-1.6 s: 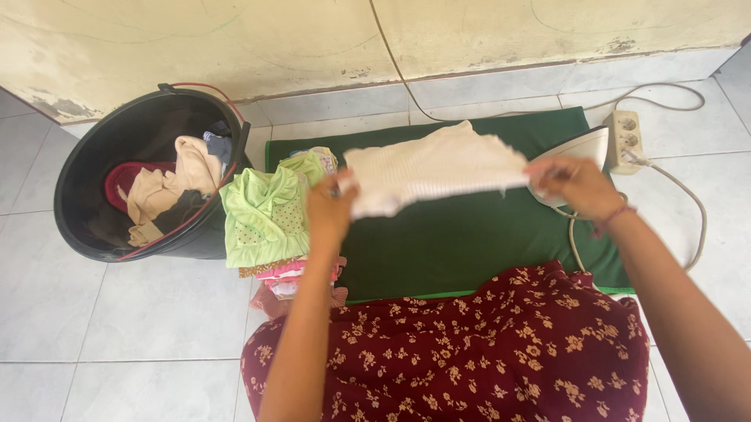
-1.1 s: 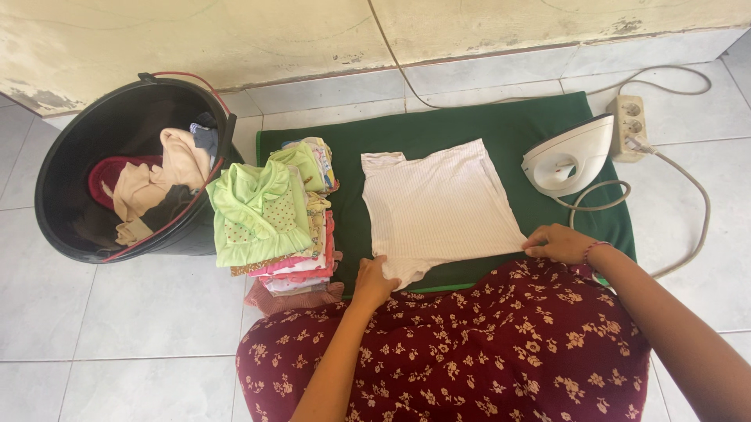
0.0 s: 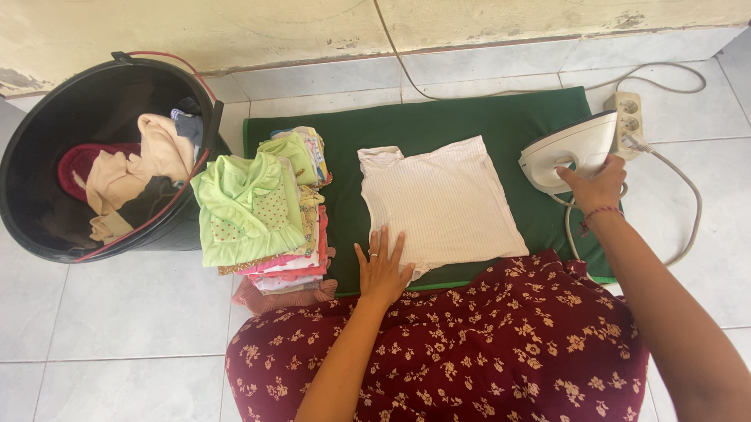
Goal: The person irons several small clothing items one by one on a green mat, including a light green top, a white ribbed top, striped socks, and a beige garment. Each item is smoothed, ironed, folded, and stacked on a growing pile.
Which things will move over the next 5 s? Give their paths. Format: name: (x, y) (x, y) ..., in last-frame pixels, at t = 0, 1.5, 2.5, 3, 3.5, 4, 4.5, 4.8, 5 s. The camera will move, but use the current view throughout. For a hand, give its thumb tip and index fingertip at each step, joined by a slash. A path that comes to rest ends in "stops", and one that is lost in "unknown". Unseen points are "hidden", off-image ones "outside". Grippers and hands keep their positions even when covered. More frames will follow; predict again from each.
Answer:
white clothes iron: (568, 152) (417, 192) (382, 159) (418, 203) (502, 193) (415, 234) (445, 255) (439, 266) (426, 264)
left hand: (412, 265)/(401, 232) (420, 275)/(377, 234) (420, 276)/(377, 233) (421, 274)/(374, 233) (411, 267)/(374, 237) (382, 258)/(376, 262) (393, 289)/(368, 269) (385, 293)/(360, 274) (385, 293)/(361, 275)
right hand: (564, 171)/(604, 158) (415, 217)/(426, 189) (367, 155)/(392, 143) (407, 210)/(430, 193) (483, 172)/(518, 166) (402, 249)/(409, 220) (427, 270)/(430, 240) (427, 287)/(425, 255) (411, 284)/(412, 252)

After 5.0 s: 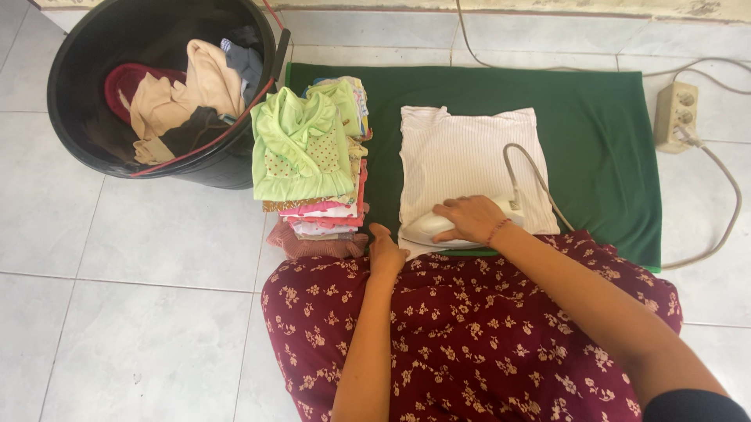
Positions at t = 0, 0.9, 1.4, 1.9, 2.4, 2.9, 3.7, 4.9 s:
white clothes iron: (458, 225) (540, 182) (568, 152) (635, 113) (637, 132) (634, 138) stops
left hand: (406, 251)/(385, 231) (439, 221)/(424, 195) (440, 222)/(424, 199) (435, 213)/(418, 192) (418, 224)/(394, 207) (410, 226)/(398, 232) (408, 251)/(409, 241) (407, 218)/(391, 206)
right hand: (436, 244)/(440, 214) (508, 181)/(533, 160) (544, 125)/(578, 125) (638, 108)/(679, 120) (625, 145)/(663, 157) (539, 230)/(551, 212) (570, 225)/(558, 224) (547, 215)/(550, 215)

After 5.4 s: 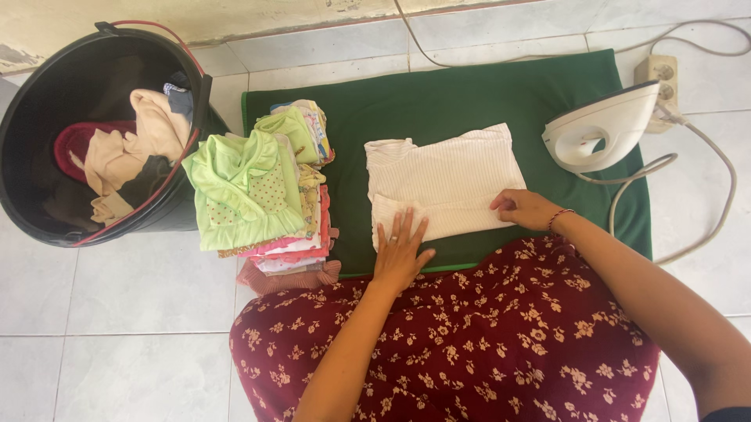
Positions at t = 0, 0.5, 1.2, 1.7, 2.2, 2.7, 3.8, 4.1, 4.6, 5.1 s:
white ribbed top: (444, 188) (447, 183) (447, 198) (454, 199) (452, 197) (449, 200) (426, 221) stops
white clothes iron: (601, 129) (601, 129) (601, 129) (601, 129) (601, 129) (601, 129) (438, 209) (409, 201) (422, 208) (536, 187)
left hand: (437, 250)/(426, 215) (386, 163)/(370, 141) (372, 201)/(372, 193) (410, 216)/(398, 187) (421, 223)/(416, 194) (421, 225)/(418, 193) (364, 220)/(362, 222) (358, 217)/(357, 218) (372, 220)/(371, 213) (402, 235)/(381, 206)
right hand: (504, 215)/(498, 207) (495, 136)/(485, 122) (523, 165)/(525, 165) (519, 166)/(520, 166) (518, 160)/(525, 161) (510, 185)/(530, 181) (406, 219)/(422, 188) (380, 210)/(401, 186) (394, 210)/(418, 186) (504, 187)/(530, 162)

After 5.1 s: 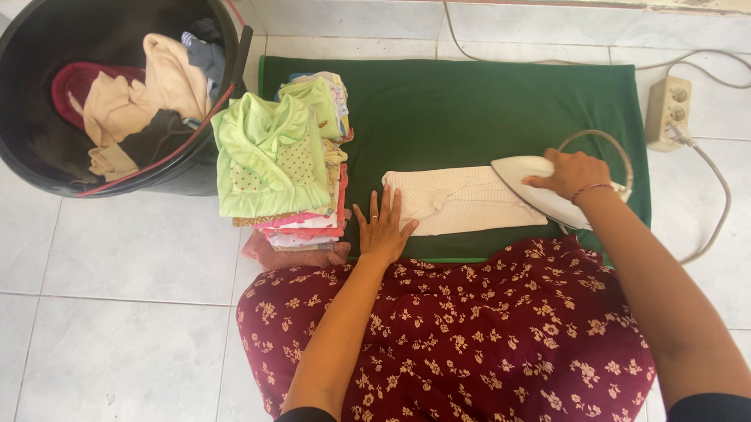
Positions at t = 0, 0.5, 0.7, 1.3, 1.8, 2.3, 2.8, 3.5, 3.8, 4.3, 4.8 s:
white ribbed top: (464, 199) (464, 199) (464, 199) (485, 198) (450, 205) (417, 200) (417, 200) (421, 191) (477, 166) (440, 197) (440, 197)
white clothes iron: (552, 188) (513, 193) (530, 193) (641, 162) (604, 168) (458, 213) (462, 195) (537, 171) (555, 165) (461, 209) (465, 189)
left hand: (415, 222)/(397, 191) (417, 218)/(391, 187) (418, 215)/(394, 183) (547, 214)/(529, 198) (467, 186)/(459, 172) (395, 222)/(373, 206) (383, 221)/(364, 209) (461, 182)/(450, 174) (441, 172)/(433, 170) (380, 222)/(373, 216) (440, 215)/(412, 193)
right hand: (522, 184)/(547, 164) (486, 198)/(505, 170) (500, 189)/(522, 166) (632, 143)/(665, 156) (588, 148)/(624, 154) (426, 214)/(447, 190) (433, 183)/(462, 174) (521, 150)/(556, 152) (540, 148)/(575, 153) (430, 211)/(451, 190) (436, 172)/(462, 166)

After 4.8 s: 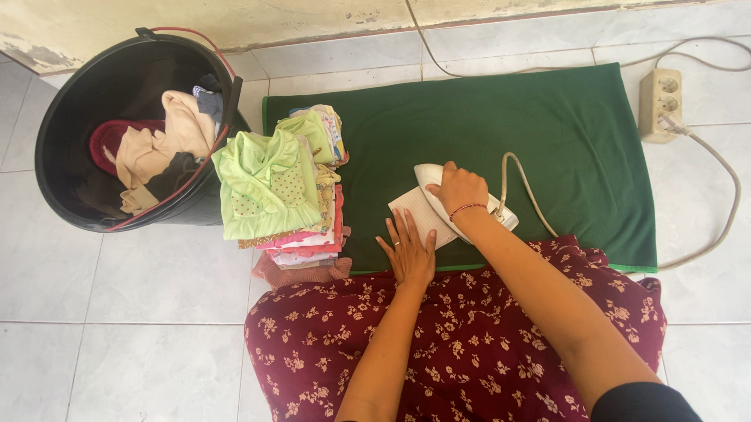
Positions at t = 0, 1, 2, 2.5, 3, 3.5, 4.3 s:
white ribbed top: (420, 216) (441, 211) (286, 136) (253, 176) (247, 170) (259, 184) (265, 181)
white clothes iron: (458, 202) (531, 126) (528, 145) stops
dark baby tights with striped legs: (173, 176) (173, 176) (173, 176) (173, 176) (173, 176) (173, 176) (203, 175)
left hand: (433, 229)/(406, 209) (413, 232)/(389, 218) (283, 164)/(269, 161) (246, 207)/(240, 209) (285, 186)/(268, 161) (282, 189)/(254, 164) (196, 171)/(191, 159)
right hand: (426, 187)/(451, 179) (533, 132)/(562, 132) (517, 201)/(524, 204) (487, 213)/(498, 206) (454, 232)/(464, 219) (444, 237)/(452, 224) (444, 232)/(452, 225)

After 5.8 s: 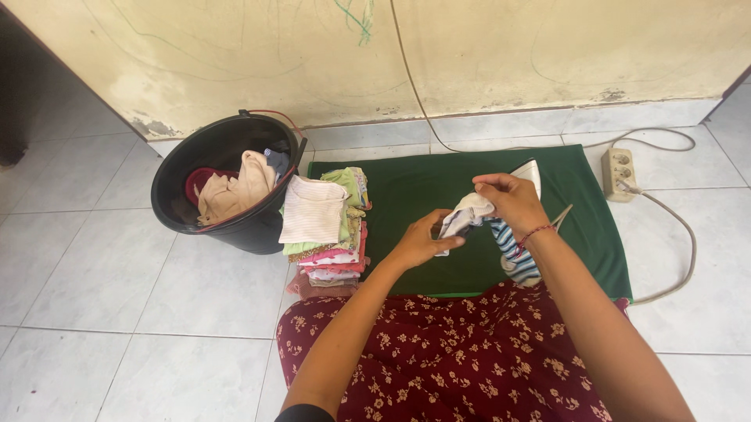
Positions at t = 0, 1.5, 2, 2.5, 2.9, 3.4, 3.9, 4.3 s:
white clothes iron: (526, 181) (526, 181) (508, 197) (427, 255) (426, 222) (460, 239) (505, 224) (538, 197)
dark baby tights with striped legs: (487, 225) (429, 235) (422, 248) stops
left hand: (460, 236)/(451, 218) (403, 262)/(411, 255) (398, 275)/(383, 277) (395, 283)/(386, 285) (394, 288)/(385, 289) (394, 287)/(386, 287) (394, 282)/(387, 286) (403, 282)/(388, 279)
right hand: (479, 186)/(474, 183) (474, 258)/(466, 238) (511, 207)/(527, 204) (409, 259)/(419, 241) (407, 207)/(424, 198) (444, 242)/(455, 227) (484, 208)/(507, 202) (537, 195)/(562, 200)

